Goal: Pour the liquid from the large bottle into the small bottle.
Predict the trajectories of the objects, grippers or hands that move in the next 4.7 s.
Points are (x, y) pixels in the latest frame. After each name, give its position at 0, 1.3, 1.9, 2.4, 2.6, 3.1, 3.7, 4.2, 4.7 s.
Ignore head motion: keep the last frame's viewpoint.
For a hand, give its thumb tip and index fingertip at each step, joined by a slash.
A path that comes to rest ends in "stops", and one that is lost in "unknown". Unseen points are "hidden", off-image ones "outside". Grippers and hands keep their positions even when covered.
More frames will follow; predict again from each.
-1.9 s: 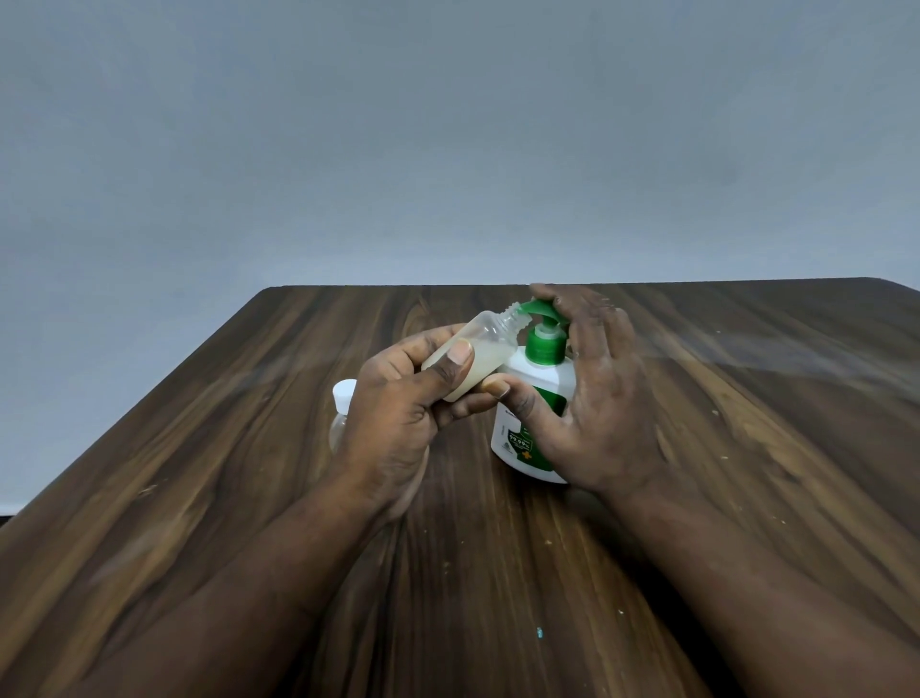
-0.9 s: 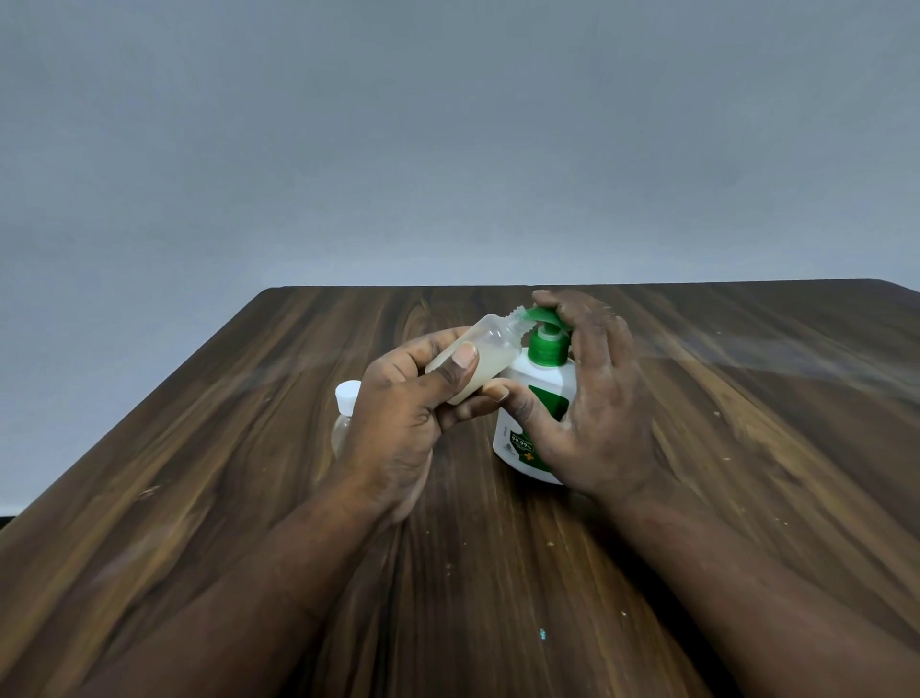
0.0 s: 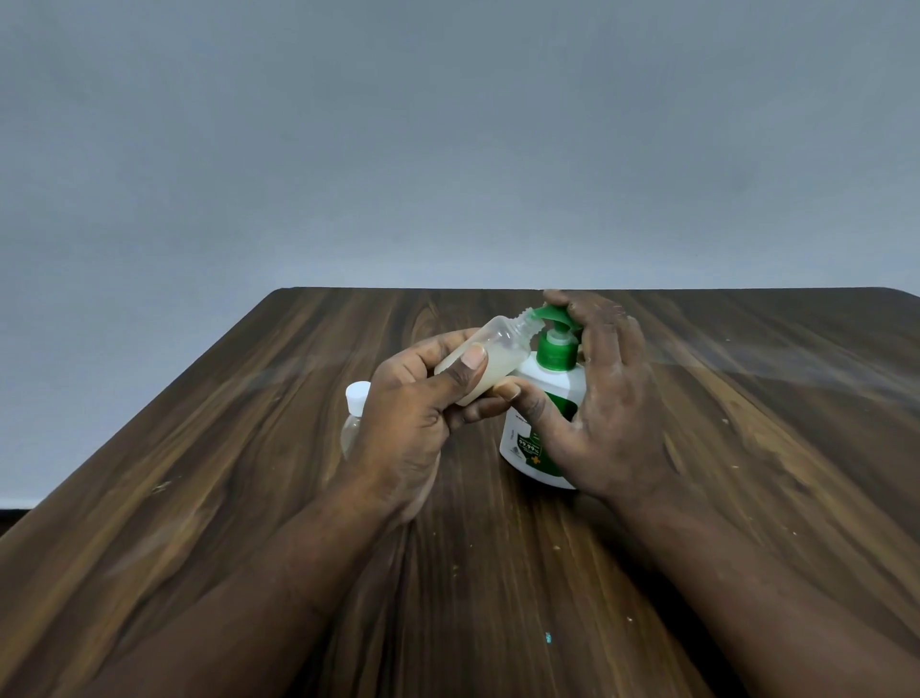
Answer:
right hand: (510, 375)/(556, 302) (509, 374)/(556, 300) (514, 380)/(551, 297) (548, 390)/(550, 297) (549, 391)/(547, 295) (533, 383)/(530, 279) (518, 372)/(538, 290) (512, 368)/(541, 300) (507, 365)/(542, 302)

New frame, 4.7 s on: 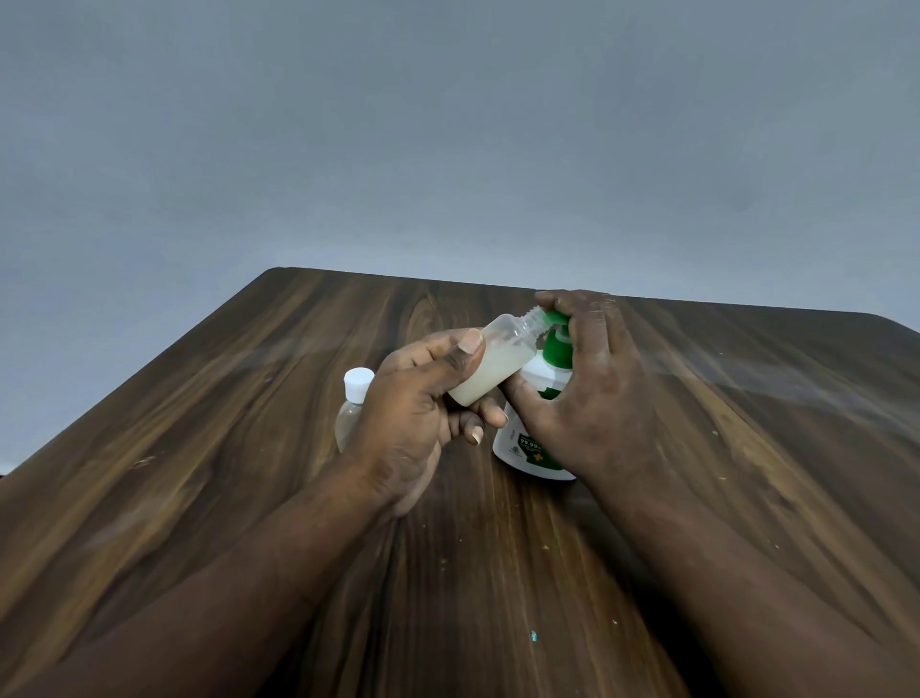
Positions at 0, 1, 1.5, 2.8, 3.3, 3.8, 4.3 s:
right hand: (509, 361)/(549, 301) (511, 359)/(552, 302) (511, 359)/(551, 304) (511, 360)/(551, 304) (510, 361)/(550, 308) (500, 377)/(555, 292) (505, 379)/(559, 271)

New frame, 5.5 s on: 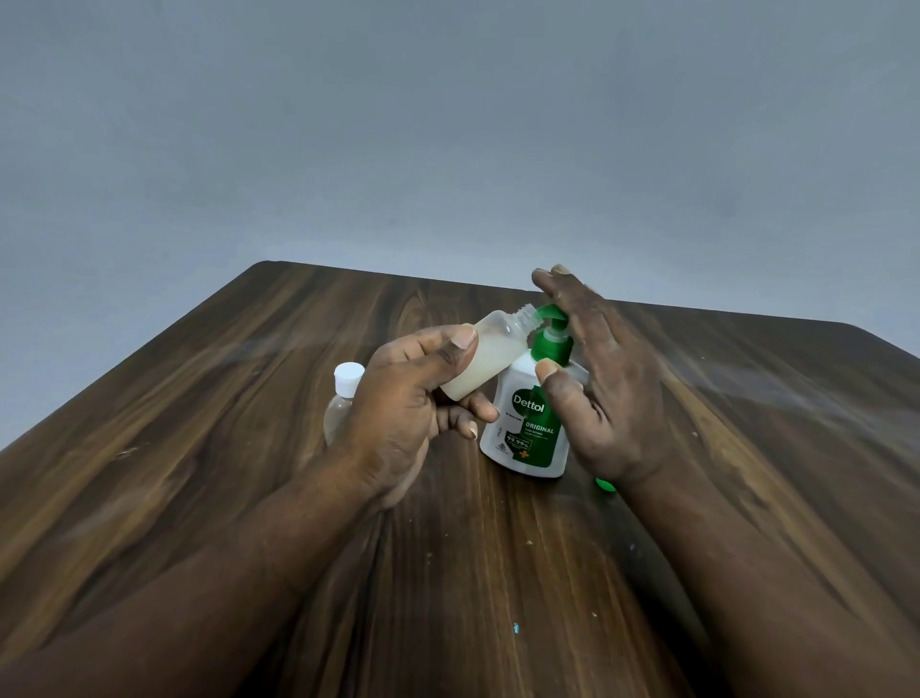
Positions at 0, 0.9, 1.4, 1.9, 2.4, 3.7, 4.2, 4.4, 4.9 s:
right hand: (546, 362)/(548, 277) (579, 217)/(527, 283) (497, 265)/(498, 294) (506, 281)/(505, 295) (492, 293)/(491, 300) (480, 291)/(493, 297) stops

